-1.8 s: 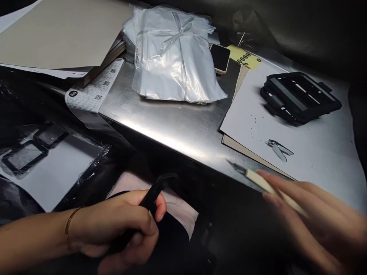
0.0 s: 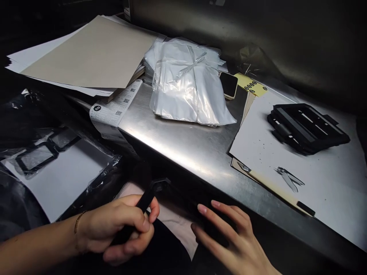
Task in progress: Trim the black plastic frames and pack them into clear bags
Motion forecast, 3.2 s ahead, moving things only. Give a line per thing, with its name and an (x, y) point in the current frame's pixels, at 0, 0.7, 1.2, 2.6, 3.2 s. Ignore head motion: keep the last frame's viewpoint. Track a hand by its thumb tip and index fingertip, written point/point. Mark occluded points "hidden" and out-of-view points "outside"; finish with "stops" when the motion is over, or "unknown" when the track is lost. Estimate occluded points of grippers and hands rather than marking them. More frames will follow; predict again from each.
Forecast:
black plastic frame: (155, 214) (144, 190) (143, 179) (130, 247) (133, 251)
clear plastic bag: hidden hidden (183, 90) (179, 209) (173, 237)
left hand: (148, 220)/(154, 217) (136, 165)/(139, 160) (124, 161)/(125, 158) (129, 206)/(132, 178) (141, 208)/(140, 213)
right hand: (212, 229)/(194, 226) (178, 174)/(178, 186) (207, 90)/(205, 88) (188, 192)/(184, 204) outside

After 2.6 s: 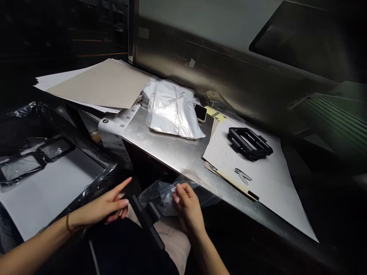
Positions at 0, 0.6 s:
black plastic frame: (129, 233) (128, 245)
clear plastic bag: (169, 197) (164, 229)
left hand: (130, 196)/(130, 178) (137, 205)/(135, 213)
right hand: (176, 183)/(173, 193) (142, 264)/outside

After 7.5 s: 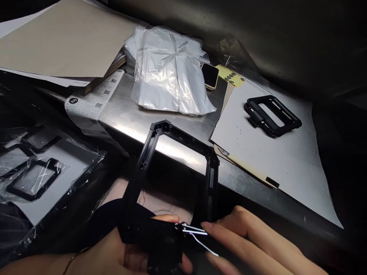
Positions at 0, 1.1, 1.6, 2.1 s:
left hand: outside/(182, 222) outside/(182, 234) outside/(183, 229) (178, 267)/(188, 217)

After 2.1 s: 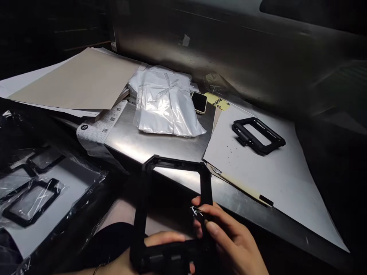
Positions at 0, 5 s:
metal nail clipper: (198, 215) (240, 163)
black plastic frame: (173, 214) (137, 194)
left hand: outside/(184, 236) (124, 194)/(130, 199)
right hand: (208, 217)/(198, 209) (192, 152)/(187, 160)

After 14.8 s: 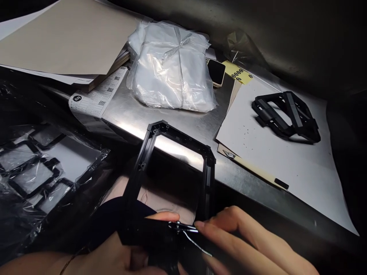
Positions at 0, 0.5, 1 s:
left hand: outside/(177, 214) outside/(174, 213) (173, 264)/(175, 218)

